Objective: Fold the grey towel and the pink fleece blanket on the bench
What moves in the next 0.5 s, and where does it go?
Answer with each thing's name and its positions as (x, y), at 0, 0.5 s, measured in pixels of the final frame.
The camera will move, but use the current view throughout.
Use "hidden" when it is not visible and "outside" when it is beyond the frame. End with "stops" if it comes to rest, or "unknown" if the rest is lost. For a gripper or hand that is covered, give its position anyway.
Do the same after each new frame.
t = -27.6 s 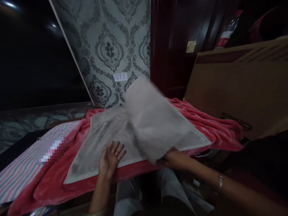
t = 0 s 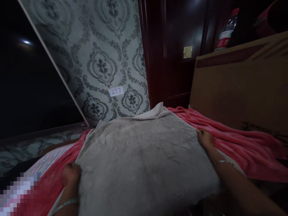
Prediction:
fluffy grey towel: (144, 159) (144, 166)

